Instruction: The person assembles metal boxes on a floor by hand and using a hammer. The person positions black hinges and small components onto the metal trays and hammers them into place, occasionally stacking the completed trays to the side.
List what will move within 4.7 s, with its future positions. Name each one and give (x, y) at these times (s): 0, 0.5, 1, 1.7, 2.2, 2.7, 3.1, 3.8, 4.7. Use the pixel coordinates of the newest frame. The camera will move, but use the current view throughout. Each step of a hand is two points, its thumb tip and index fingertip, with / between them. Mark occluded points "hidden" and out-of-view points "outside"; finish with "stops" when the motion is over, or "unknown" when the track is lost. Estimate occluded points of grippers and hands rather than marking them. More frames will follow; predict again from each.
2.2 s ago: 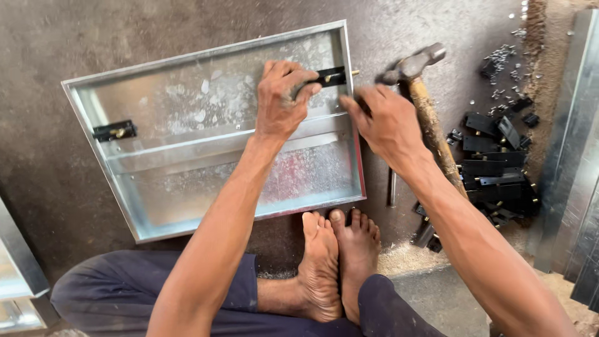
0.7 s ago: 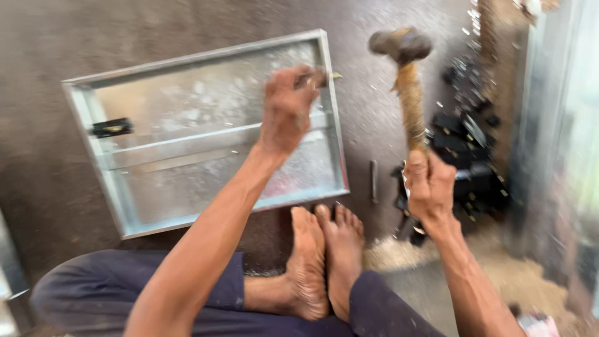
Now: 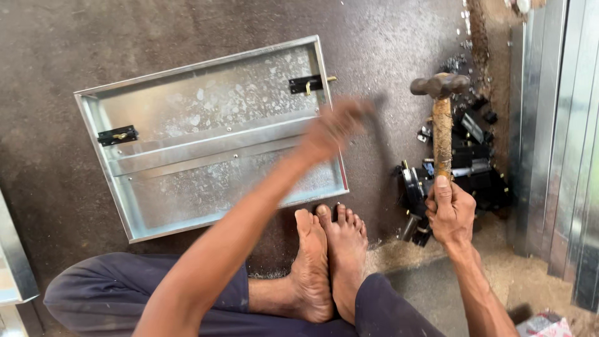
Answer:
ball-peen hammer with wooden handle: (442, 136) (431, 105) (402, 99) (469, 151) (453, 151) (415, 162) (404, 150) (558, 173) (431, 179)
thin steel punch: (373, 110) (319, 73) (320, 76) (362, 137) (390, 177) stops
thick dark steel punch: hidden hidden hidden hidden (405, 187) (310, 68) (320, 80) (323, 81) (411, 173)
left hand: (353, 127)/(367, 119) (322, 77)/(324, 65) (316, 82)/(321, 68) (396, 222)/(411, 221) (394, 235)/(394, 232) (323, 87)/(318, 76) (316, 88)/(319, 69) (316, 86)/(319, 70) (288, 136)/(276, 132)
right hand: (440, 179)/(429, 201) (441, 170)/(425, 186) (412, 163)/(410, 169) (468, 198)/(454, 219) (456, 194)/(445, 213) (424, 205)/(419, 227) (415, 198)/(409, 213) (447, 176)/(428, 174) (459, 90)/(469, 83)

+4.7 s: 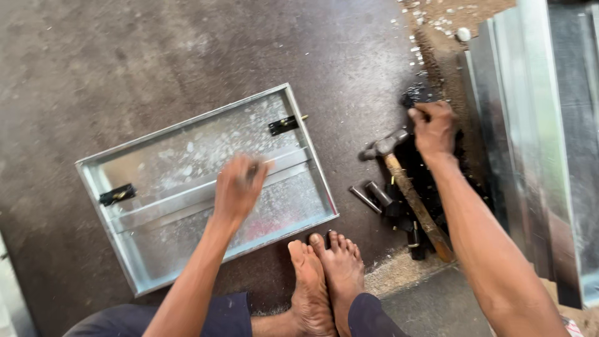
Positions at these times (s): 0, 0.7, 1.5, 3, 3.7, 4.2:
galvanized metal tray with two black latches: (211, 190) (189, 187) (220, 183) (233, 186) (225, 184) (233, 188)
ball-peen hammer with wooden handle: (407, 190) (407, 190) (406, 171) (344, 148) (320, 158) (340, 137)
left hand: (271, 172)/(260, 170) (232, 201)/(219, 210) (255, 125)/(235, 108) (282, 117)/(256, 92) (281, 117)/(250, 66) (282, 121)/(253, 81)
right hand: (412, 112)/(420, 106) (296, 154)/(293, 145) (410, 205)/(421, 197) (356, 194)/(360, 210) (344, 182)/(348, 201) (356, 194)/(360, 219)

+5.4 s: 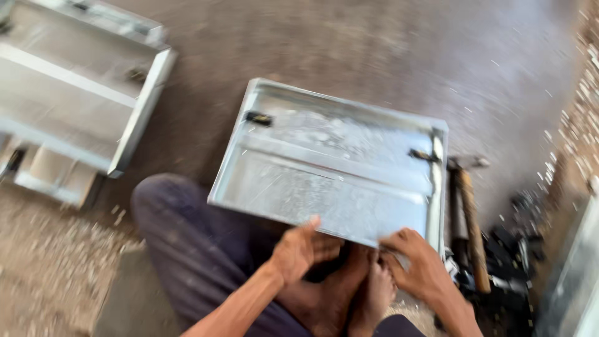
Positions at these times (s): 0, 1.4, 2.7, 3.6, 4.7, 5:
galvanized metal tray with two black latches: (332, 164) (2, 82) (267, 151) stops
galvanized metal tray with darker interior: hidden hidden (399, 167) (377, 146) stops
black latch with brass bolt: hidden hidden hidden (406, 231) (346, 188) (370, 183)
left hand: (324, 222)/(332, 231) (113, 87)/(96, 77) (323, 206)/(322, 202) (411, 240)/(409, 227) (340, 191)/(342, 183) (365, 186)/(368, 179)
right hand: (382, 258)/(382, 242) (372, 203)/(373, 194) (379, 246)/(373, 228) (429, 286)/(438, 277) (542, 244)/(537, 247) (598, 214)/outside

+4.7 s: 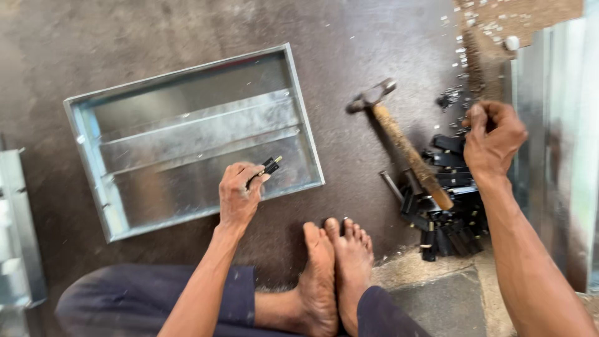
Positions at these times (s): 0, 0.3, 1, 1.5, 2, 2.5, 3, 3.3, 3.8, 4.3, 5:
ball-peen hammer with wooden handle: (402, 145) (402, 145) (402, 145) (402, 145) (396, 134) (359, 164) (353, 164) (351, 157) (424, 171) (409, 194) (368, 162)
thin steel punch: (392, 187) (392, 187) (392, 187) (392, 187) (392, 187) (392, 187) (392, 187) (392, 187) (392, 187) (299, 112) (326, 126)
black latch with brass bolt: (269, 168) (286, 150) (309, 142) (311, 136) (320, 137) (321, 136) (322, 140) (324, 138) (324, 133) stops
left hand: (264, 175)/(260, 167) (281, 155)/(279, 147) (303, 147)/(302, 137) (303, 145)/(298, 136) (318, 142)/(307, 137) (315, 143)/(309, 139) (315, 144)/(308, 144) (314, 143)/(308, 144) (345, 171)/(359, 159) (313, 117)/(314, 113) (323, 133)/(330, 123)
right hand: (483, 101)/(482, 107) (510, 37)/(508, 29) (328, 130)/(326, 113) (321, 147)/(329, 145) (397, 161)/(419, 148) (372, 203)/(374, 217) (367, 200)/(373, 211) (365, 193)/(373, 209) (414, 218)/(406, 234) (415, 237)/(411, 254) (395, 204)/(404, 222)

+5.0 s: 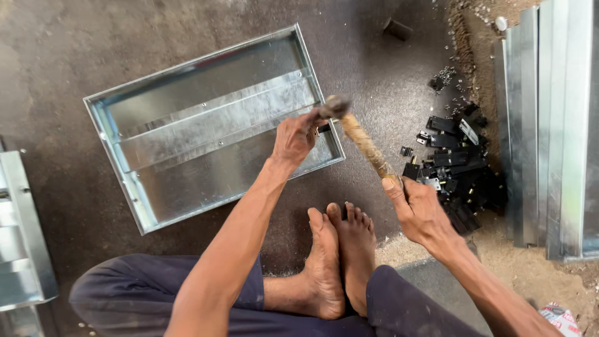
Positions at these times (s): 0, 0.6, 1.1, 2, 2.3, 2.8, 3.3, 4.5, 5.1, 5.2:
galvanized metal tray with darker interior: (217, 129) (217, 129) (217, 129) (217, 129) (217, 129) (217, 129) (217, 129) (211, 130) (209, 119) (213, 121)
ball-peen hammer with wooden handle: (363, 145) (409, 144) (396, 167) (387, 183) (386, 182) (356, 140) (367, 151) (420, 186) stops
thin steel punch: (320, 114) (344, 107) (345, 161) stops
thick dark steel punch: (397, 30) (397, 30) outside (312, 104) (314, 109) (315, 107) (311, 109) hidden hidden hidden
black latch with brass bolt: (323, 127) (323, 127) (323, 127) (323, 127) (323, 127) (323, 127) (323, 127) (323, 127) (307, 85) (309, 102)
left hand: (316, 123)/(323, 112) (342, 116)/(337, 111) outside (308, 113)/(313, 95) (306, 119)/(315, 96) (314, 115)/(318, 98) (314, 113)/(320, 94) (319, 176)/(296, 129) (300, 144)/(287, 139) (306, 155)/(294, 150)
right hand: (391, 183)/(401, 200) (416, 181)/(418, 192) (399, 199)/(407, 195) (401, 217)/(405, 234) (400, 215)/(403, 236) (377, 180)/(383, 193) (384, 190)/(392, 199) (356, 166)/(355, 162) (320, 155)/(321, 138) (335, 182)/(335, 167)

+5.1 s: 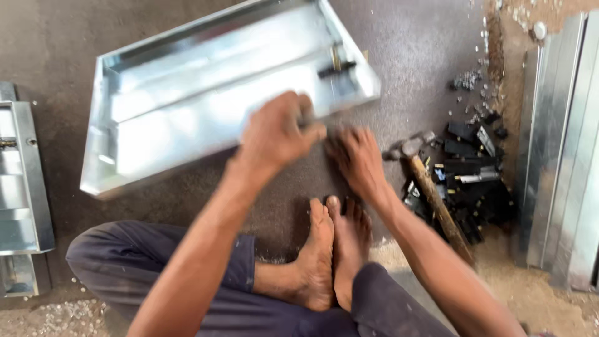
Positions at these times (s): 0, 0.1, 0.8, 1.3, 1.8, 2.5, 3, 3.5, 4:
galvanized metal tray with darker interior: (229, 89) (233, 93) (242, 96) (237, 97) (235, 97) (238, 99) (235, 98) (243, 99) (243, 99)
ball-peen hammer with wooden handle: (432, 197) (432, 197) (434, 172) (373, 141) (370, 147) (376, 142) (357, 139) (369, 150) (389, 119)
black latch with brass bolt: (336, 68) (335, 88) (342, 73) (327, 87) stops
left hand: (318, 129)/(305, 123) (322, 143)/(310, 135) (324, 133)/(316, 129) (325, 148)/(320, 144) (325, 148)/(322, 142) (327, 149)/(323, 143) (326, 148)/(322, 140) (327, 96)/(316, 86) (329, 99)/(320, 84)
right hand: (335, 146)/(339, 129) (346, 176)/(348, 161) (442, 196)/(456, 191) (389, 192)/(385, 201) (382, 186)/(380, 206) (386, 185)/(384, 207) (378, 179)/(377, 200) (386, 188)/(385, 207) (400, 177)/(392, 188)

